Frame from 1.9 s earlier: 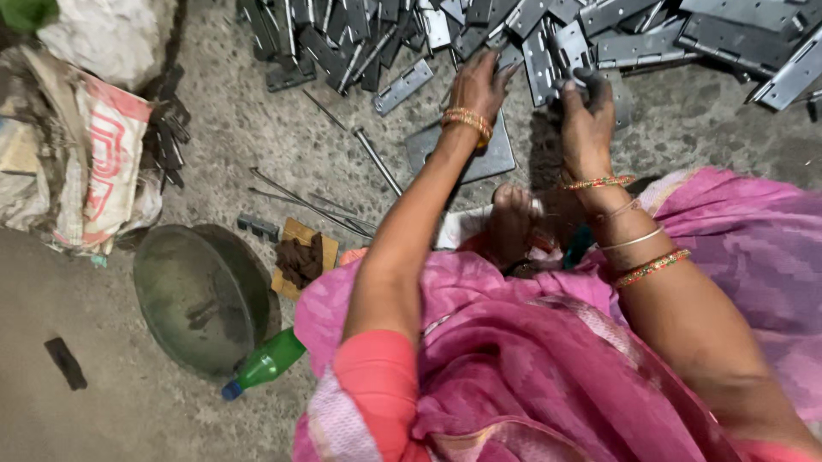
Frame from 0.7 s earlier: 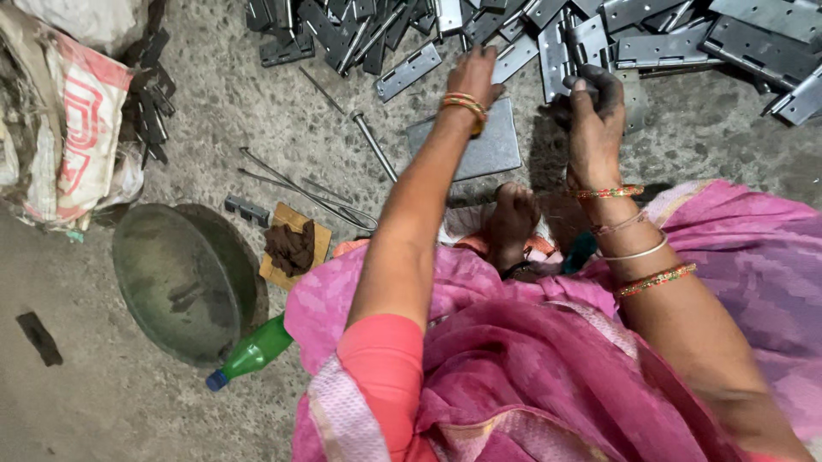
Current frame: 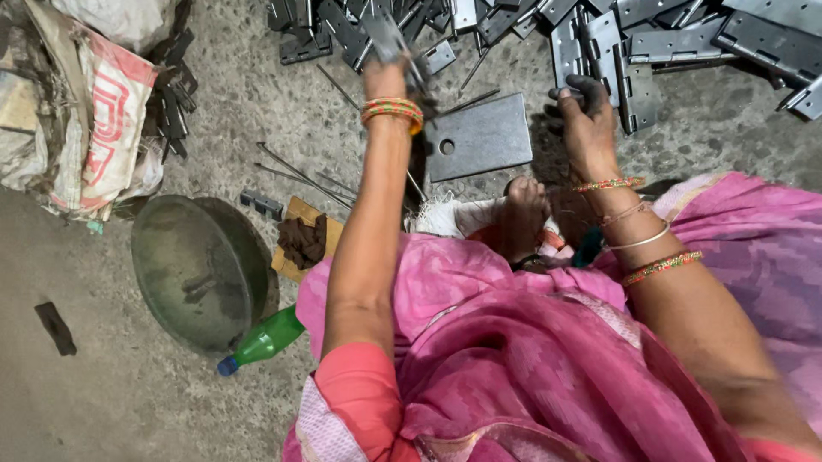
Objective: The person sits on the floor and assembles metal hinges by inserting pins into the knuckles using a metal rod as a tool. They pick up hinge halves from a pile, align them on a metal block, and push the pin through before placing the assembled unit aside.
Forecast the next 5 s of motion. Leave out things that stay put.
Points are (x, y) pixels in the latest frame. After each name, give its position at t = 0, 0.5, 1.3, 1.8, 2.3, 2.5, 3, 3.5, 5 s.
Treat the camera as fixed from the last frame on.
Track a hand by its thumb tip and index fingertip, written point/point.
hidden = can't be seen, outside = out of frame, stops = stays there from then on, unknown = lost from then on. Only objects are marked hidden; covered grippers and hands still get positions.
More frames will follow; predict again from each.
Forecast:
long steel bolt rod: (416, 187) (416, 187) (416, 187) (416, 187) (364, 154) (366, 154) (281, 96) (480, 157) (436, 174)
steel butt hinge: (387, 38) (468, 109) (563, 127) (541, 149) (470, 124) (447, 151) (466, 154) (483, 157) (515, 135)
left hand: (403, 39)/(396, 34) (463, 134)/(452, 125) (531, 142)/(521, 135) (528, 144)/(515, 111) (409, 143)/(399, 145) (409, 160)/(395, 161) (344, 107)/(352, 103) (490, 165)/(474, 163) (457, 154)/(451, 159)
right hand: (563, 91)/(568, 76) (535, 106)/(539, 90) (555, 88)/(540, 94) (564, 89)/(559, 87) (514, 99)/(523, 69) (506, 123)/(503, 100) (511, 126)/(517, 114) (509, 133)/(516, 122) (526, 83)/(547, 71)

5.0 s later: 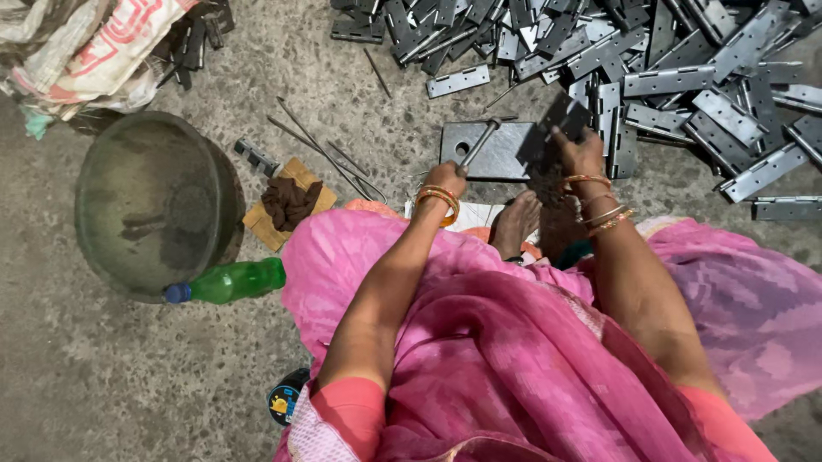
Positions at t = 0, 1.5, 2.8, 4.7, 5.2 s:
long steel bolt rod: (477, 148) hidden hidden (423, 129) (423, 129)
steel butt hinge: (565, 119) (518, 134) (529, 142) hidden hidden
left hand: (467, 163)/(459, 168) (285, 157)/(243, 107) (425, 138)/(426, 148) (463, 165)/(459, 157) (463, 125)/(461, 111)
right hand: (544, 119)/(560, 118) (519, 140)/(524, 119) (525, 130)/(534, 112) unknown

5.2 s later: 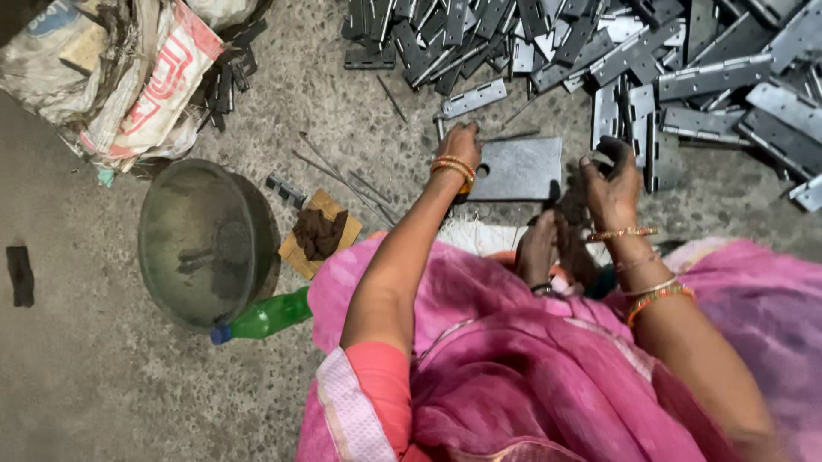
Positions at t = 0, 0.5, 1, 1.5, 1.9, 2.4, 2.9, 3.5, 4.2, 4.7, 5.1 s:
steel butt hinge: (473, 99) (473, 99) (492, 39) (498, 127) (488, 44) (527, 131) (568, 136) (560, 149) (518, 121) (499, 153) (516, 145)
left hand: (483, 140)/(481, 125) (502, 71)/(502, 61) (503, 24)/(495, 21) (496, 156)/(489, 135) (502, 89)/(484, 77) (520, 160)/(516, 149) (554, 158)/(544, 151) (528, 163)/(525, 160) (508, 136)/(503, 138) (499, 164)/(491, 177) (514, 154)/(515, 161)
right hand: (582, 159)/(604, 139) (579, 155)/(594, 137) (586, 136)/(595, 122) (580, 127)/(584, 109) (581, 133)/(584, 122) (571, 138)/(571, 131) (569, 140)/(568, 142) (558, 158)/(558, 148) (588, 141)/(575, 145) (591, 135)/(581, 138) (576, 141)/(577, 137)

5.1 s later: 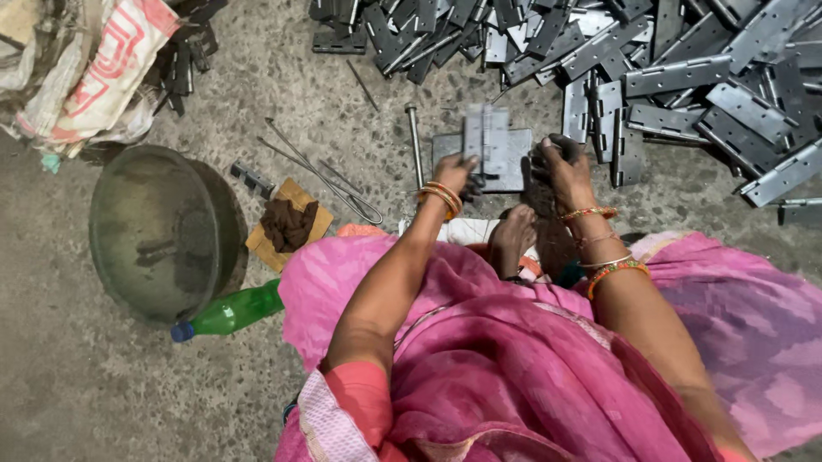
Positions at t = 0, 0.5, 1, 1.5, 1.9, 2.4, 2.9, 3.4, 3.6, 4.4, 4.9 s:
long steel bolt rod: (416, 150) (416, 150) (415, 143) (288, 169) outside (357, 157) (466, 135) (382, 151) (393, 152) stops
steel butt hinge: (487, 140) (541, 137) (529, 144) (512, 146) (502, 146) (502, 148) (506, 148) (545, 149) (558, 158) outside hidden
left hand: (485, 148)/(485, 155) (416, 137)/(420, 132) (423, 174)/(415, 173) (374, 95)/(373, 97) (218, 185)/(159, 158) (361, 141)/(347, 107) (450, 174)/(443, 164) (407, 168)/(405, 168) (415, 167)/(416, 168) (438, 151)/(442, 157) (429, 196)/(449, 154)
right hand: (545, 137)/(546, 132) (543, 141)/(554, 125) (533, 153)/(531, 135) (518, 158)/(509, 137) (510, 161)/(501, 138) (509, 162)/(502, 144) (509, 167)/(500, 148) (551, 136)/(556, 131) (570, 138)/(571, 139) outside outside

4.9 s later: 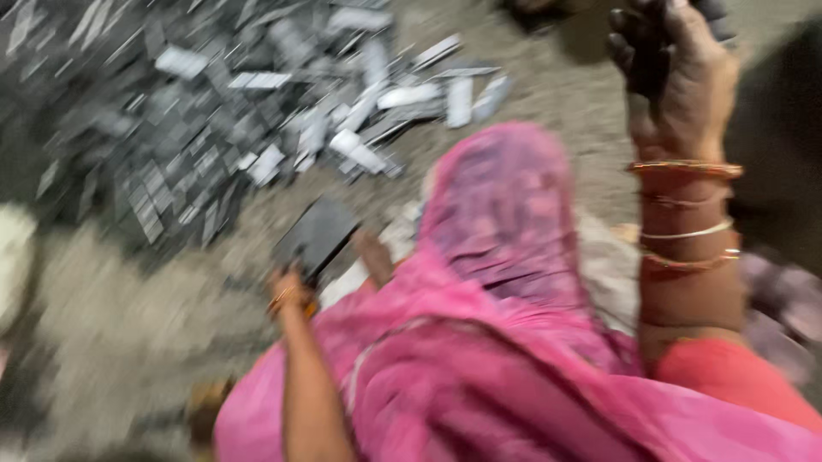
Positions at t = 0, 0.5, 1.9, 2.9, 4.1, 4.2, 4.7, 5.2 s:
steel butt hinge: hidden hidden (301, 185) (290, 234) (340, 186) (340, 185) (357, 186) (354, 202)
left hand: (310, 291)/(297, 253) (311, 251)/(309, 251) (300, 204)/(282, 197) (293, 241)/(278, 242) (350, 211)/(335, 204) (350, 210)/(333, 201) (286, 238)/(280, 239) (286, 287)/(270, 298)
right hand: (682, 24)/(674, 23) (342, 155)/(336, 147) (341, 201)/(340, 192) (334, 202)/(332, 192) (337, 172)/(338, 190) (339, 172)/(340, 191) (333, 184)/(348, 166) (339, 204)/(340, 184)

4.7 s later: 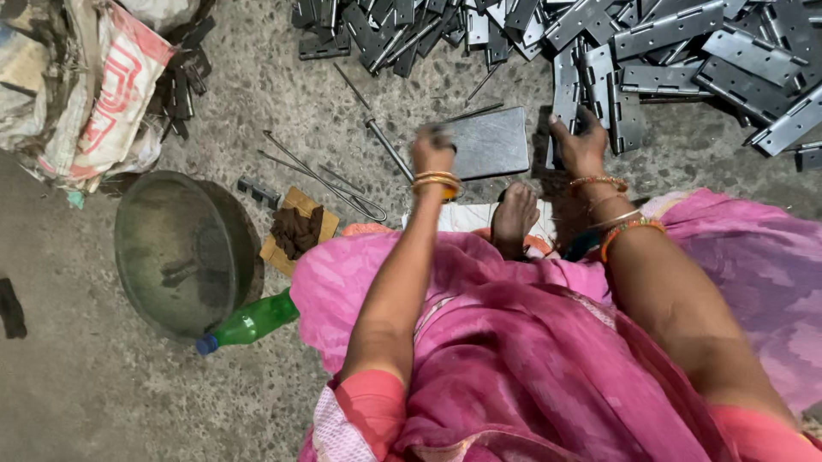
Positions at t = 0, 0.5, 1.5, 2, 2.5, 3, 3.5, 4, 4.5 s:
long steel bolt rod: (390, 150) (388, 146) (446, 71) (510, 111) (509, 123) (460, 111) (471, 116) (481, 122) (487, 135)
steel butt hinge: (563, 126) (542, 135) (537, 134) (531, 132) (517, 142) (524, 136) (495, 130) (494, 136) (489, 140)
left hand: (446, 126)/(440, 120) (411, 164)/(391, 162) (455, 97)/(444, 75) (485, 133)/(494, 111) (476, 146)/(497, 115) (454, 137)/(449, 127) (389, 146)/(383, 124) (469, 147)/(459, 150) (476, 164)/(464, 166)
right hand: (541, 106)/(574, 91) (526, 127)/(545, 101) (523, 135)/(543, 124) (518, 135)/(540, 122) (513, 143)/(528, 128) (523, 130)/(534, 116) (502, 149)/(512, 139) (502, 152)/(510, 140) (506, 152)/(529, 110)

